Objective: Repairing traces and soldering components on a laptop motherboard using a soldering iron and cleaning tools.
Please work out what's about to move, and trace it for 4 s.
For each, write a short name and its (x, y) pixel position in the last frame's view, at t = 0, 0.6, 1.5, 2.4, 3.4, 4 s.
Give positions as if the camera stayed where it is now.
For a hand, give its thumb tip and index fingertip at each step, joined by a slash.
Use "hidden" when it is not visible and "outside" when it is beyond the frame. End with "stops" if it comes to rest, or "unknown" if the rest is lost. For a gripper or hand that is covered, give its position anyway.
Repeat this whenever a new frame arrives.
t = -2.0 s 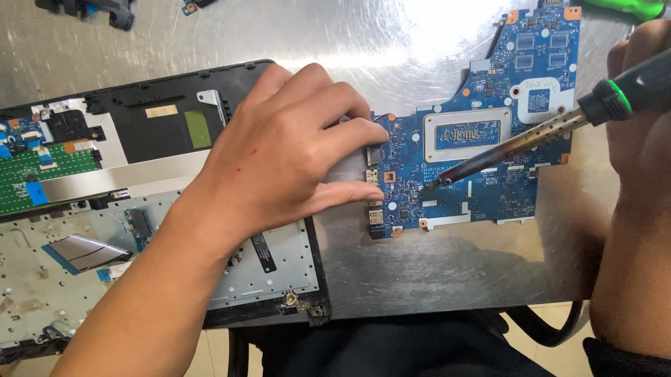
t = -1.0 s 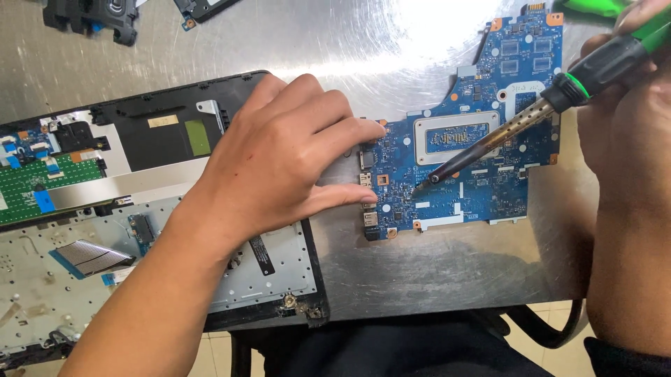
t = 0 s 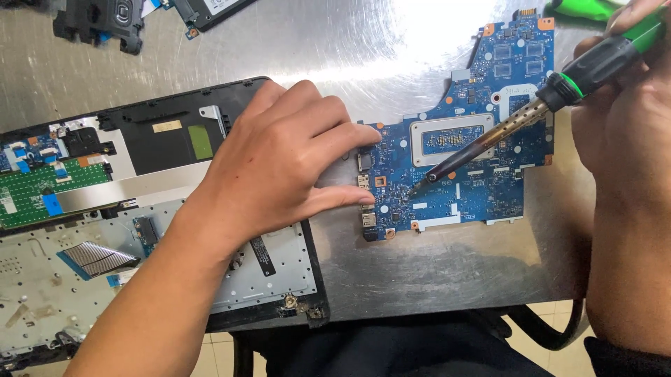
right hand: (629, 22)/(624, 30) (638, 15)/(623, 31) (650, 18)/(629, 28) (641, 16)/(628, 29) (653, 2)/(615, 29) outside/(624, 32)

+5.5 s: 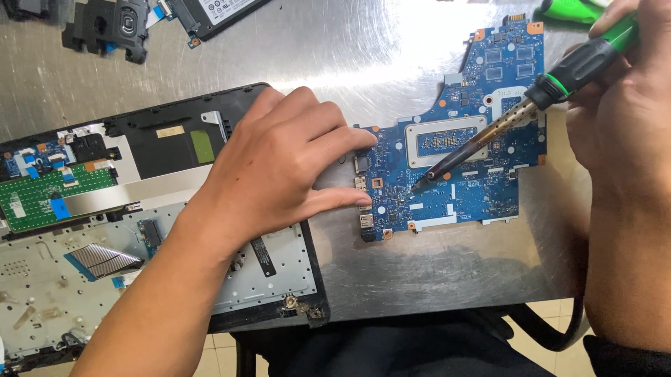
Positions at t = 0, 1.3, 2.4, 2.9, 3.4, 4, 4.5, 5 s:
right hand: (636, 1)/(604, 36) (632, 2)/(601, 41) (624, 2)/(595, 38) outside/(598, 36) (638, 0)/(604, 32) outside/(607, 37) outside/(603, 36) outside/(605, 38)

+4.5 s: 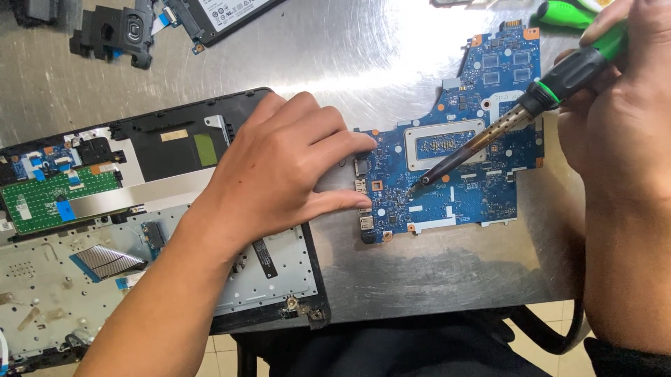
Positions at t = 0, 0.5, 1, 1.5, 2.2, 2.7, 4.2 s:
green and black soldering iron: (534, 101) (536, 100) (537, 97) (539, 96) (537, 100) (538, 97) outside
left hand: (365, 205)/(366, 142) (366, 205)/(365, 142) (368, 204)/(367, 141) (367, 205)/(366, 142) (367, 205)/(366, 142) (368, 203)/(366, 143) (365, 179)/(382, 148)
right hand: outside/(597, 42) outside/(600, 44) (636, 4)/(602, 39) outside/(602, 40) outside/(599, 40) outside/(605, 36) unknown

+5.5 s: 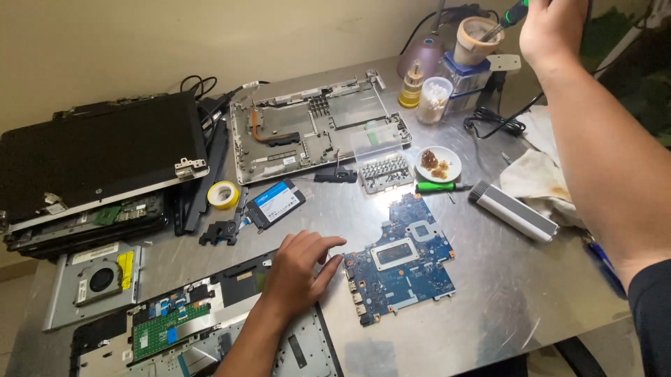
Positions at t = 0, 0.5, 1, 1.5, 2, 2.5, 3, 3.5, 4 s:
grey and white rectangular cleaning brush: (514, 212) (514, 212) (514, 212) (514, 212) (514, 212) (514, 212) (502, 210) (391, 273) (381, 273)
left hand: (340, 258)/(344, 242) (335, 256)/(339, 244) (335, 254)/(336, 243) (358, 298)/(349, 246) (353, 297)/(352, 252) (354, 265)/(355, 246) (381, 348)/(374, 317) (438, 369)/(405, 319) (438, 365)/(403, 318)

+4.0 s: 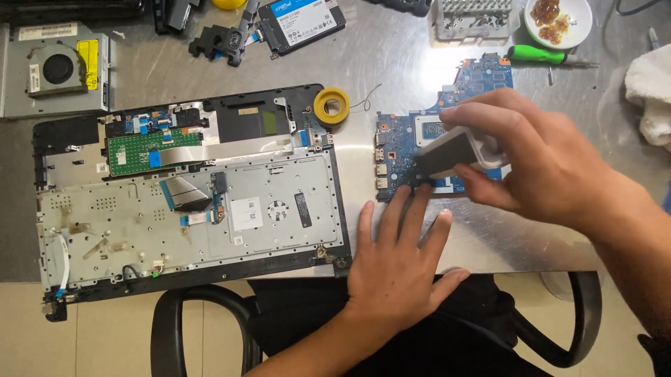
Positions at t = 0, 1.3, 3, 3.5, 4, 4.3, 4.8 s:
grey and white rectangular cleaning brush: (459, 152) (456, 117) hidden hidden (587, 94) (592, 89) (645, 71)
left hand: (464, 269)/(443, 214) (465, 269)/(444, 209) (408, 198)/(403, 180) (405, 190)/(407, 192) (435, 208)/(440, 207) (417, 197)/(416, 128) (426, 194)/(436, 90)
right hand: (455, 168)/(454, 111) (445, 154)/(446, 85) unknown

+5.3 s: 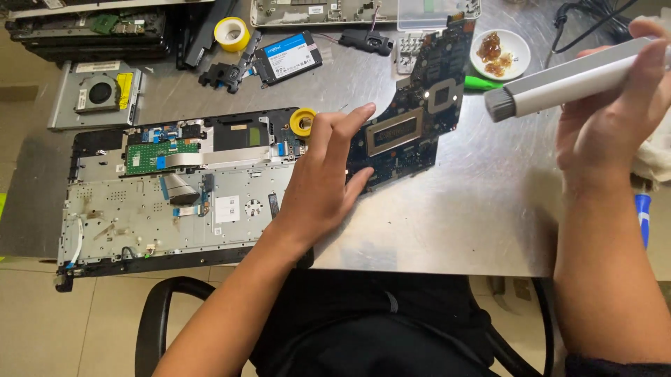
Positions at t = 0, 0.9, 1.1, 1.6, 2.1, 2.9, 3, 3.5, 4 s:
blue laptop motherboard: (407, 126) (417, 130) (442, 149) (455, 167) (385, 132) (293, 145) (298, 147) (328, 149) (375, 227)
grey and white rectangular cleaning brush: (575, 81) (547, 185) (545, 182) (563, 285) stops
left hand: (370, 174)/(367, 107) (360, 193)/(366, 180) (395, 238)/(406, 238) (414, 269)/(427, 280) (334, 189)/(331, 162) (287, 240)/(266, 200) (292, 238)/(283, 181) (330, 221)/(322, 199) (296, 284)/(322, 246)
right hand: (664, 46)/(636, 30) (544, 192)/(574, 181) (541, 189)/(568, 180) (486, 186)/(480, 179) (439, 125)/(422, 110) (385, 173)/(392, 146) (396, 160)/(404, 105) (415, 180)/(394, 171) (476, 224)/(474, 243)

